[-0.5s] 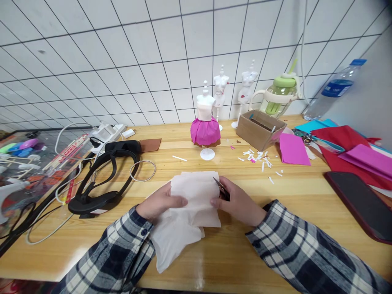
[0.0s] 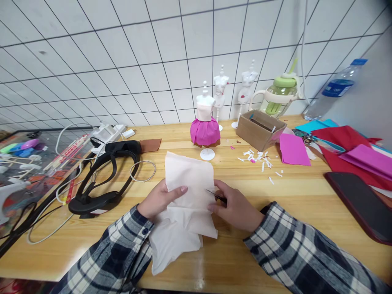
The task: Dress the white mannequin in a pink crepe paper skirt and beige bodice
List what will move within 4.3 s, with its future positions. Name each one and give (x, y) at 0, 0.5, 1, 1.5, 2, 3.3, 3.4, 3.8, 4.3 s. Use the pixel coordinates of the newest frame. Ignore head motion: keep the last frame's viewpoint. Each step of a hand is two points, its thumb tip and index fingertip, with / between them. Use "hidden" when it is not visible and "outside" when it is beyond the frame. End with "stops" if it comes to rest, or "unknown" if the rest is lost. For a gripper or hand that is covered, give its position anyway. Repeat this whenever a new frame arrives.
pale beige crepe paper sheet: (184, 207) (185, 201) (188, 212) (188, 215) (189, 215) stops
small black thread snips: (218, 196) (225, 190) (228, 193) (229, 193) (229, 193) (227, 194) stops
left hand: (188, 189)/(190, 182) (186, 189)/(192, 182) (191, 188)/(196, 180) (193, 190)/(198, 183) (193, 190)/(198, 182) (195, 192)/(200, 183) stops
right hand: (209, 206)/(207, 183) (221, 182)/(217, 195) (224, 179)/(233, 197) (225, 179)/(234, 195) (227, 178)/(235, 196) (224, 181)/(234, 198) (224, 181)/(234, 197) (222, 183)/(230, 198) (222, 183)/(230, 199)

